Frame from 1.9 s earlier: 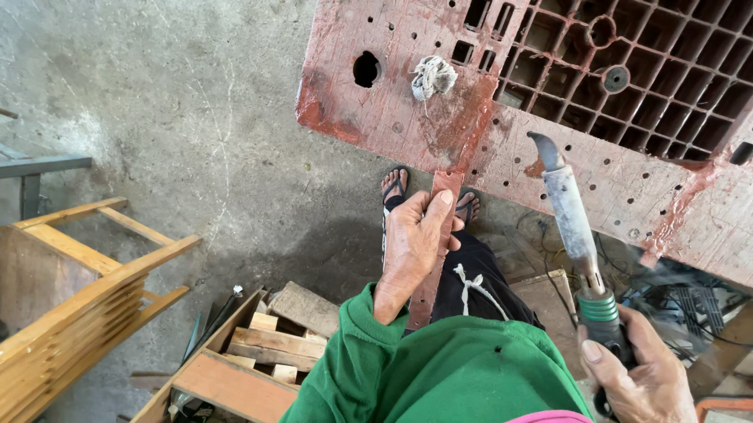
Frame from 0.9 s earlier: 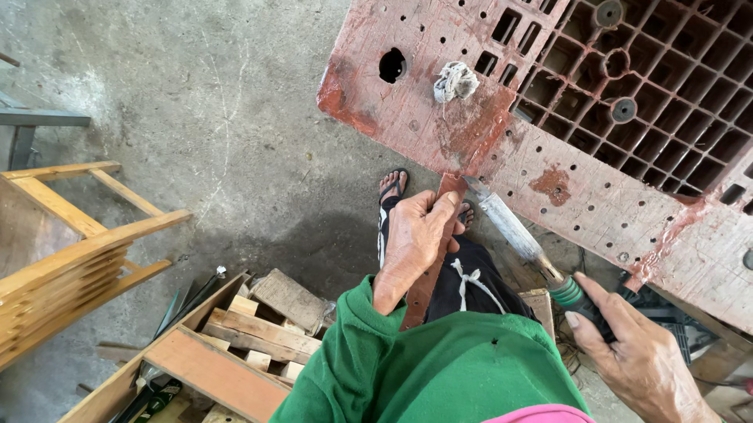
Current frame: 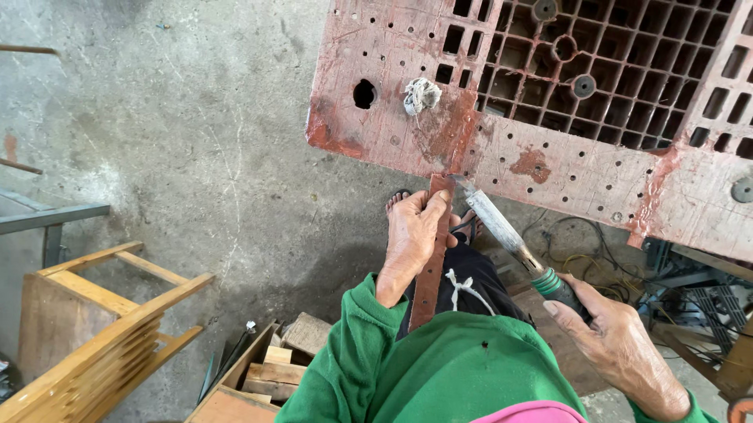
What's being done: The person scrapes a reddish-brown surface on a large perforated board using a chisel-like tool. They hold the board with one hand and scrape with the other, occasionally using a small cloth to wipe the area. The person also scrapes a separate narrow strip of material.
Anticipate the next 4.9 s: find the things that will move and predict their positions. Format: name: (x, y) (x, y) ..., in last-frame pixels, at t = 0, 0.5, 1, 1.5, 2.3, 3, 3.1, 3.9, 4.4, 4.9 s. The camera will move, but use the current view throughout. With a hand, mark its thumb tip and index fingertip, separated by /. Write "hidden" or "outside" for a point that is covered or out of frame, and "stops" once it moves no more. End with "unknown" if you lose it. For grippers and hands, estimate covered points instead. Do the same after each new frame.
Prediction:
green-handled soldering iron with blade tip: (525, 256) (531, 252) (534, 245) (537, 238) (531, 245) (497, 271) (499, 276) (496, 281) (500, 276) (507, 273)
left hand: (444, 191)/(450, 210) (442, 190)/(449, 207) (443, 191)/(449, 212) (444, 190)/(450, 210) (445, 188)/(451, 207) (437, 186)/(440, 207) (438, 186)/(437, 208) (441, 186)/(443, 203) (438, 184)/(441, 201) (432, 188)/(432, 211)
right hand: (550, 304)/(560, 278) (558, 305)/(565, 275) (562, 291)/(571, 263) (568, 280)/(572, 256) (560, 292)/(568, 268) (507, 322)/(524, 299) (507, 327)/(520, 306) (500, 328)/(521, 309) (508, 324)/(528, 301) (524, 320)/(544, 292)

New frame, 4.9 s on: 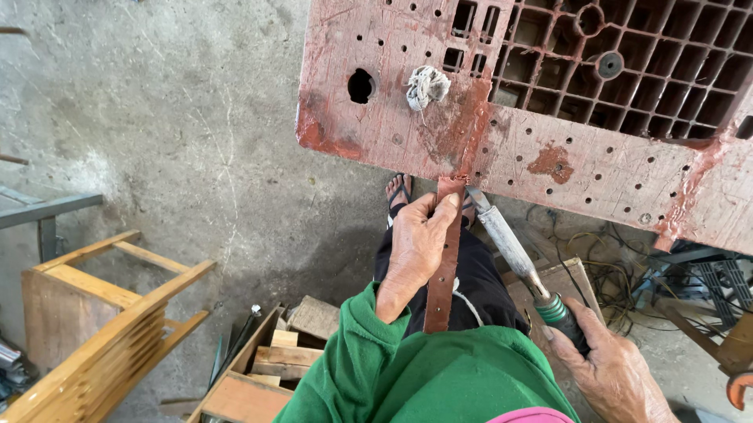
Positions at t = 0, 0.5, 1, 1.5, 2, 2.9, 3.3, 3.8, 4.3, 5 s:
green-handled soldering iron with blade tip: (531, 280) (536, 277) (576, 273) (569, 253) (581, 235) (584, 264) (565, 263) (571, 257) (571, 253) (570, 245)
right hand: (550, 331)/(570, 299) (558, 329)/(578, 293) (614, 332)/(626, 284) (610, 307)/(621, 257) (619, 278)/(617, 237) (624, 337)/(626, 292) (612, 328)/(604, 285) (610, 314)/(616, 263) (618, 312)/(618, 261) (617, 306)/(621, 256)

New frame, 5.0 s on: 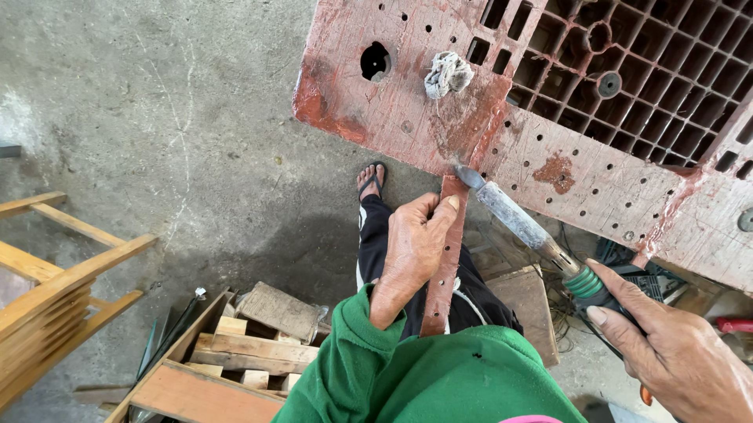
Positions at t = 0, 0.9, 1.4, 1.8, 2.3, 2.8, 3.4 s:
green-handled soldering iron with blade tip: (557, 256) (556, 259) (547, 265) (530, 278) (498, 299) (505, 290) (520, 276)
narrow reddish-brown perforated strip: (448, 256) (449, 259) (443, 259) stops
left hand: (453, 199)/(446, 224) (452, 200)/(444, 224) (449, 201)/(439, 227) (447, 201)/(430, 230) stops
right hand: (596, 318)/(601, 271) (594, 318)/(596, 269) (582, 324)/(583, 276) (555, 337)/(567, 289) (514, 365)/(529, 322) (519, 353)/(534, 310) (537, 337)/(552, 289)

